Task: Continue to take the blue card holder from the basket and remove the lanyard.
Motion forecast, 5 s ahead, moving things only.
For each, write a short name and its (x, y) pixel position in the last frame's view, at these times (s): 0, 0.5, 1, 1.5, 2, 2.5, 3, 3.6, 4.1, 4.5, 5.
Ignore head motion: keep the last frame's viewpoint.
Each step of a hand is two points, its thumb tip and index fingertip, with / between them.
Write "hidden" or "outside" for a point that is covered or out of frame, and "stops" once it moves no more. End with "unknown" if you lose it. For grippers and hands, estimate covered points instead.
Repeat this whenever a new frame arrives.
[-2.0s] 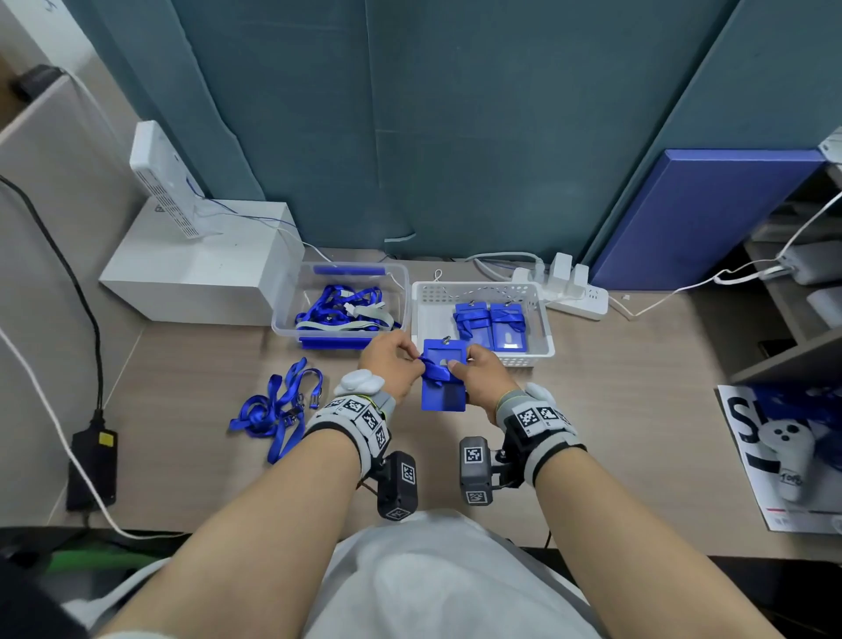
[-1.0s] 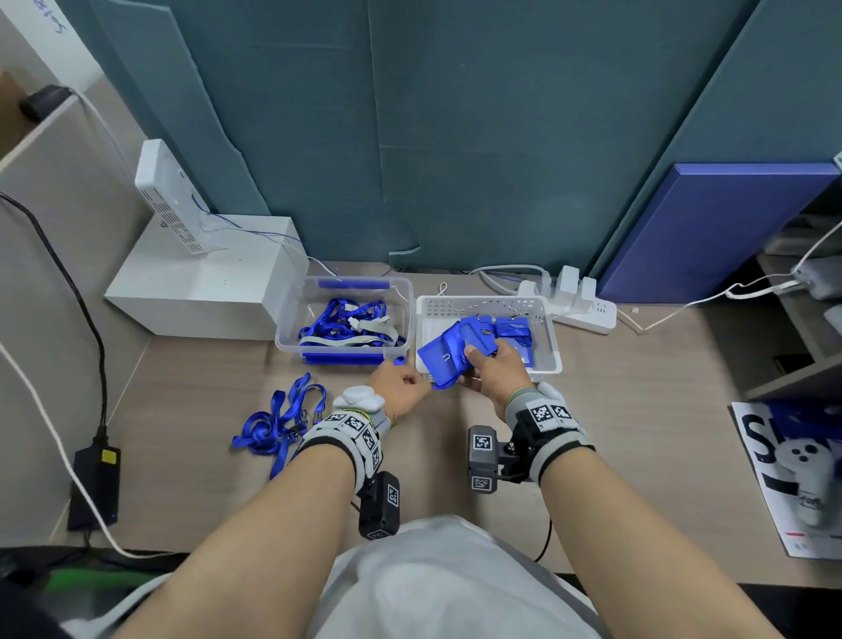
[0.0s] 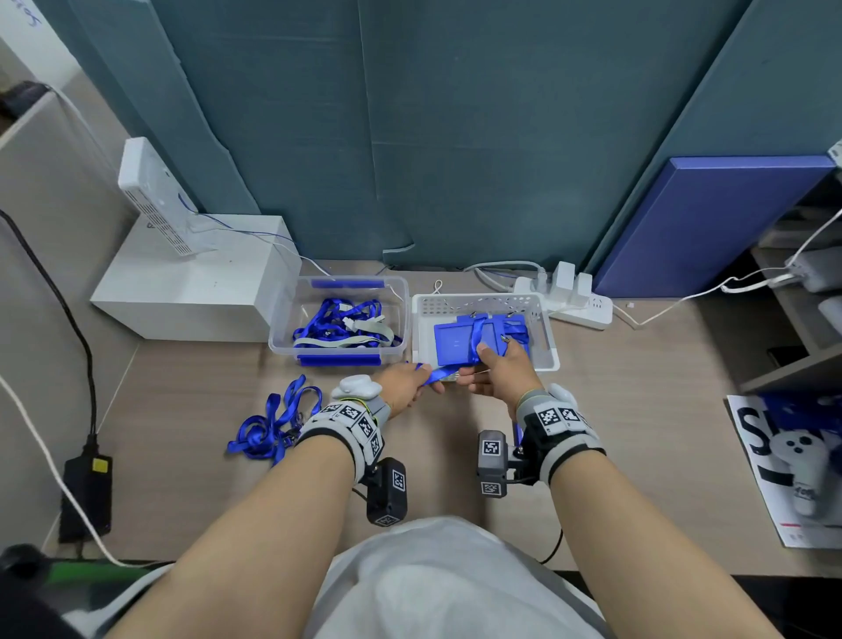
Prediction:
blue card holder: (464, 343) (458, 391) (465, 402) (459, 411) (423, 419) (378, 435) (344, 444) (333, 434) (344, 431) (380, 428) (499, 430)
blue lanyard: (441, 373) (415, 321) (420, 360) (411, 362) (379, 372) (338, 390) (315, 392) (303, 396) (310, 405) stops
left hand: (429, 364)/(437, 391) (426, 321)/(426, 296) (442, 371)/(443, 364) (433, 377)/(423, 376) (397, 386)/(395, 387) (361, 406)/(357, 405) (329, 412)/(326, 413) (318, 417)/(310, 419) (302, 401)/(293, 418) (338, 393)/(339, 400) (477, 424)/(484, 423)
right hand: (482, 345)/(479, 348) (460, 383)/(469, 373) (467, 392)/(450, 381) (440, 378)/(447, 379) (403, 393)/(414, 388) (365, 413)/(374, 403) (338, 423)/(343, 413) (345, 419)/(328, 413) (359, 415)/(343, 407) (391, 413)/(380, 400) (506, 418)/(508, 405)

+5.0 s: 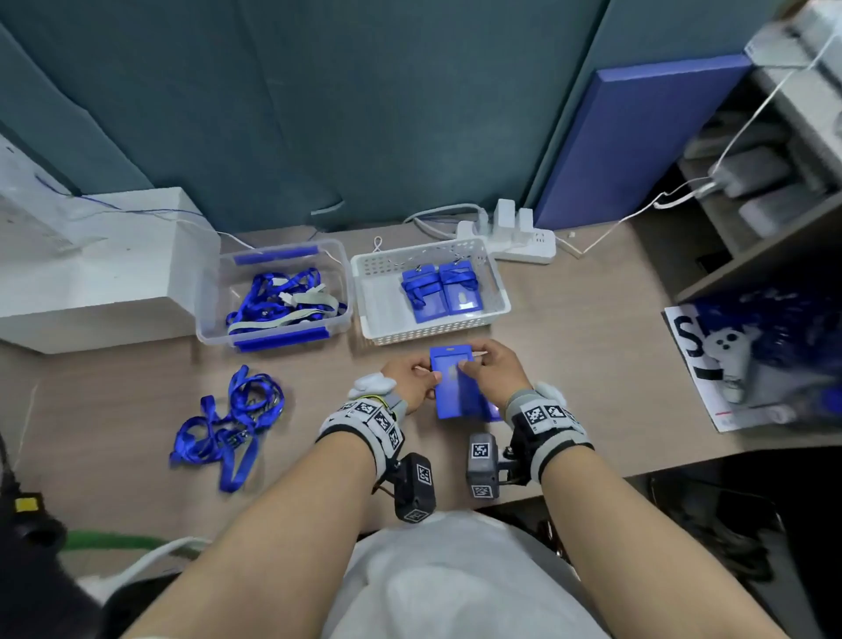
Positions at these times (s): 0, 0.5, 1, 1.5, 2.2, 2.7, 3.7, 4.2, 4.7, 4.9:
blue card holder: (455, 382) (496, 380) (499, 384) (502, 387) (502, 387) (502, 387) (502, 387) hidden hidden hidden
blue card holder: (425, 294) (425, 294) (425, 294) (425, 294) (425, 294) (419, 290) (430, 313) (415, 352) (404, 373) (412, 369)
blue lanyard: (421, 283) (421, 283) (421, 283) (421, 283) (421, 283) (417, 282) (429, 298) (410, 334) (399, 348) (402, 346)
left hand: (433, 379)/(439, 377) (479, 377)/(476, 371) (478, 381)/(471, 387) (475, 372)/(469, 385) (435, 302)/(440, 303) (409, 300)/(393, 288) (408, 308)/(414, 276) (409, 345)/(400, 332) (381, 346)/(385, 341) (389, 345)/(391, 340)
right hand: (461, 368)/(462, 355) (514, 386)/(511, 374) (511, 384)/(511, 378) (511, 385)/(516, 384) (463, 294)/(456, 289) (436, 301)/(435, 279) (439, 296)/(428, 287) (418, 328)/(415, 329) (400, 337)/(400, 345) (402, 335)/(401, 342)

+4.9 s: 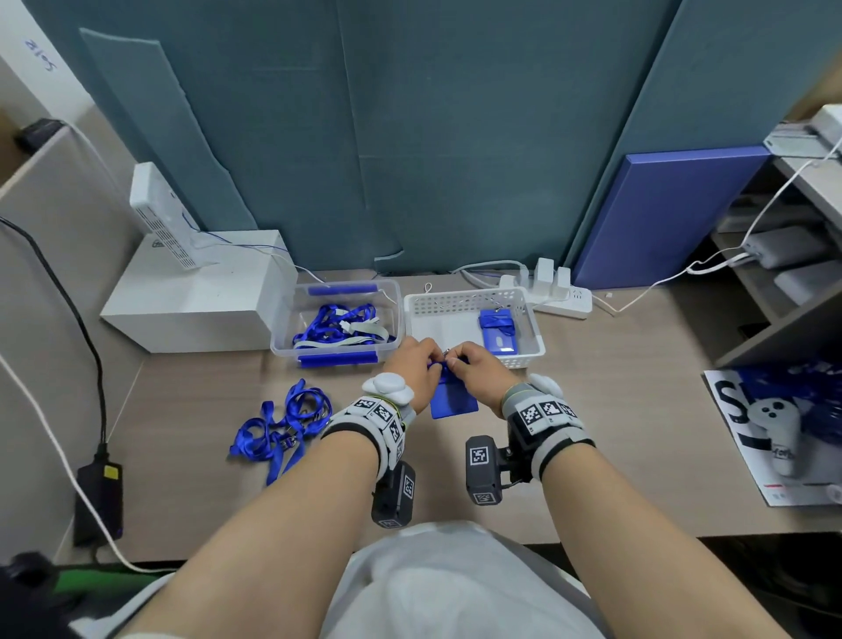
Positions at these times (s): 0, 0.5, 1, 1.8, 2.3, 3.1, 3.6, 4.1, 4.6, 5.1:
blue card holder: (453, 393) (464, 377) (453, 372) (451, 372) (456, 370) (445, 363) (441, 378) (443, 372) (454, 373) (450, 381)
blue lanyard: (446, 372) (455, 360) (438, 353) (436, 352) (418, 351) (432, 349) (401, 353) (425, 390) (415, 401) (401, 419)
left hand: (435, 367)/(437, 363) (437, 363)/(437, 362) (423, 357)/(435, 330) (406, 346)/(414, 344) (394, 354)/(418, 345) (424, 340)/(416, 350) (393, 334)/(384, 348) (428, 351)/(418, 347) (392, 381)/(411, 382) (420, 371)/(424, 377)
right hand: (447, 359)/(446, 365) (452, 362)/(460, 356) (455, 361)/(458, 355) (454, 360)/(456, 353) (457, 359)/(465, 354) (448, 354)/(454, 323) (444, 370)/(446, 346) (448, 365)/(450, 336) (449, 370)/(443, 344) (451, 378)/(442, 358)

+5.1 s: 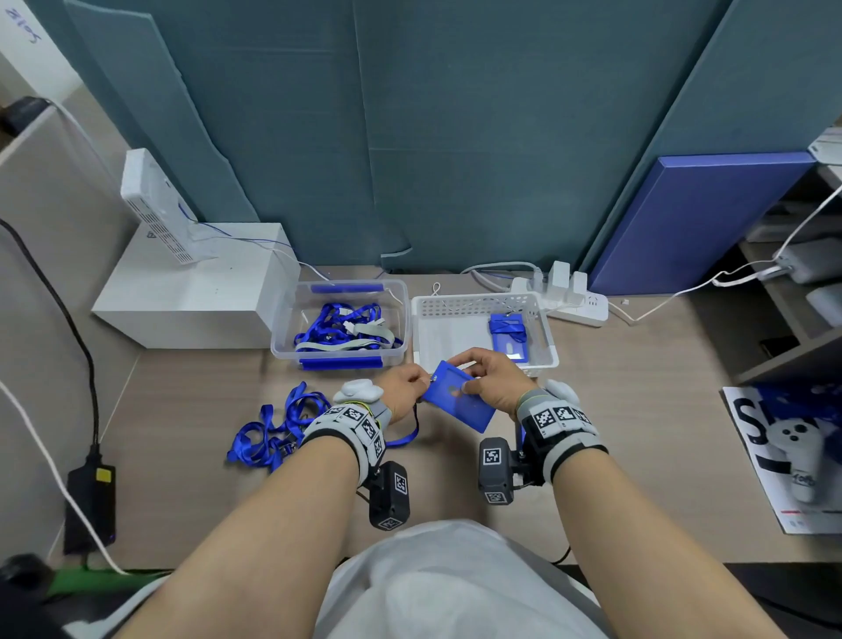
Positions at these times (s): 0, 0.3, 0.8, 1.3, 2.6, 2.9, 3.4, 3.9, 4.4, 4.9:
blue card holder: (459, 395) (452, 405) (461, 417) (474, 417) (429, 407) (495, 425) (543, 432) (542, 437) stops
blue lanyard: (407, 432) (396, 430) (434, 388) (365, 405) (342, 419) stops
left hand: (428, 382)/(431, 389) (412, 393)/(422, 389) (417, 408)/(434, 413) (433, 409)/(439, 405) (397, 390)/(405, 402) (474, 422)/(475, 423) (527, 429)/(518, 423) (526, 428)/(515, 437) (520, 394)/(513, 411) (494, 350)/(488, 339)
right hand: (461, 392)/(451, 369) (453, 399)/(448, 384) (467, 415)/(453, 401) (470, 414)/(469, 401) (446, 403)/(442, 395) (506, 426)/(506, 414) (556, 438)/(548, 414) (557, 444)/(555, 433) (572, 403)/(560, 385) (519, 340)/(510, 327)

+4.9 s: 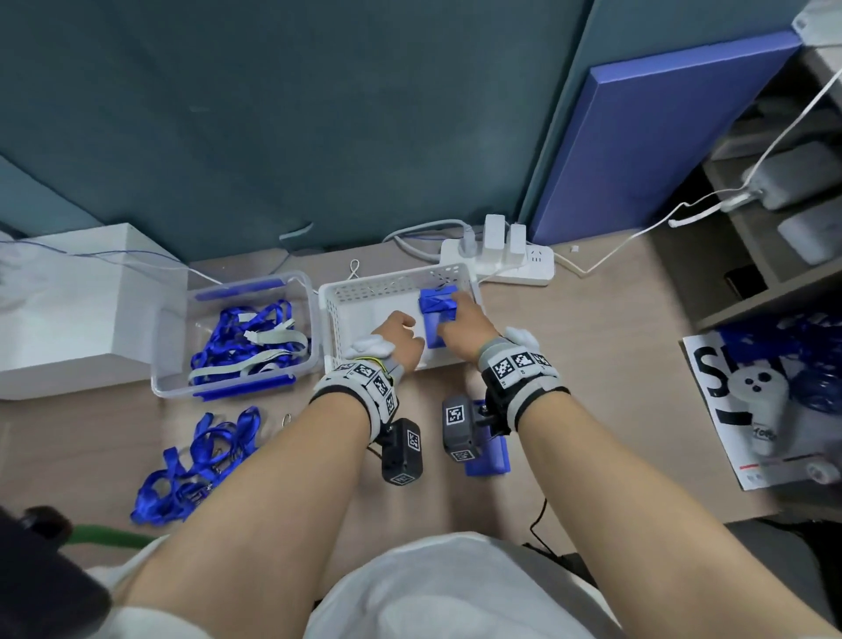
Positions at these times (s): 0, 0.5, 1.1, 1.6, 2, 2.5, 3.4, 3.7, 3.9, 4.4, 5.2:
blue card holder: (439, 316) (435, 320) (412, 351) (374, 404) (356, 410) (346, 384) (348, 410) (359, 362) (362, 360) (383, 423) (370, 439)
blue lanyard: (438, 302) (431, 304) (406, 334) (365, 381) (327, 386) (348, 373) (313, 394) (326, 420) (325, 435) (300, 395) (251, 425)
left hand: (421, 341)/(416, 326) (420, 322)/(412, 314) (389, 351)/(383, 315) (344, 398)/(348, 391) (278, 401)/(281, 385) (278, 383)/(314, 419) (285, 402)/(302, 368) (288, 381)/(327, 407) (346, 414)/(344, 448) (287, 402)/(272, 409) (319, 425)/(328, 422)
right hand: (447, 328)/(438, 311) (446, 322)/(455, 292) (415, 327)/(403, 331) (369, 381)/(355, 386) (358, 393)/(344, 397) (366, 380)/(359, 388) (365, 403)/(362, 405) (380, 378)/(378, 375) (385, 377)/(388, 375) (388, 407)/(350, 401) (359, 428)/(334, 419)

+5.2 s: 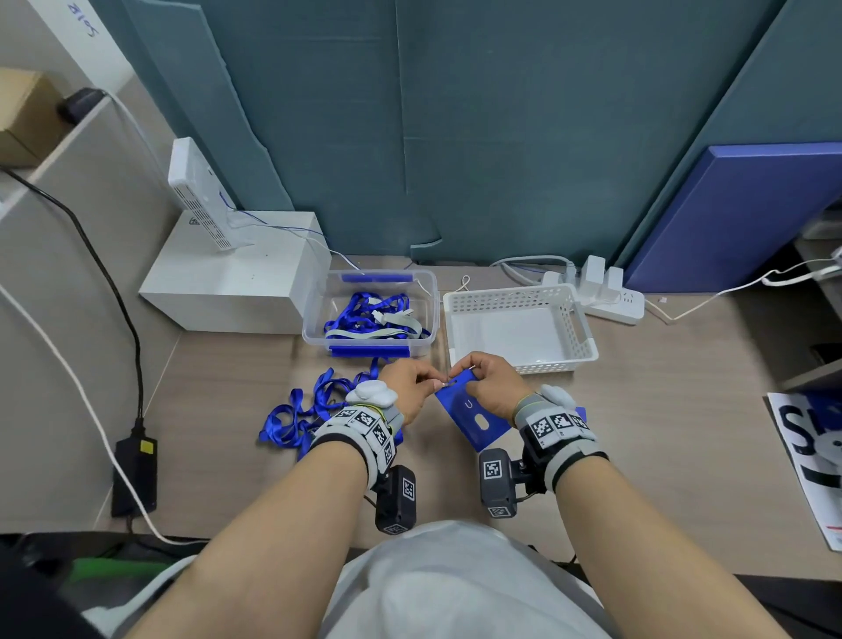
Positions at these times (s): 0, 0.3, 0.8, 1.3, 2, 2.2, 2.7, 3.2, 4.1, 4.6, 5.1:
blue card holder: (472, 411) (455, 410) (430, 423) (409, 417) (542, 428) (563, 431) (562, 436) hidden hidden hidden hidden
blue lanyard: (383, 373) (377, 374) (388, 398) (378, 415) stops
stack of blue card holders: (579, 416) (579, 416) (579, 416) (579, 416) (579, 416) (579, 416) (587, 429) (594, 417) (598, 408) (605, 407) (615, 412)
left hand: (440, 383)/(446, 383) (418, 378)/(425, 381) (392, 396)/(401, 389) (372, 384)/(379, 388) (528, 424)/(535, 414) (553, 430)/(561, 421) (557, 435)/(538, 429) (562, 439)/(550, 404) (560, 430)/(555, 413) (574, 421)/(547, 403) (562, 419)/(549, 415)
right hand: (473, 392)/(454, 380) (452, 389)/(450, 385) (425, 403)/(421, 399) (418, 398)/(414, 392) (562, 425)/(561, 411) (581, 431)/(588, 412) (577, 437)/(579, 428) (566, 430)/(571, 411) (597, 405)/(579, 401) (606, 412)/(602, 401) (621, 420)/(630, 417)

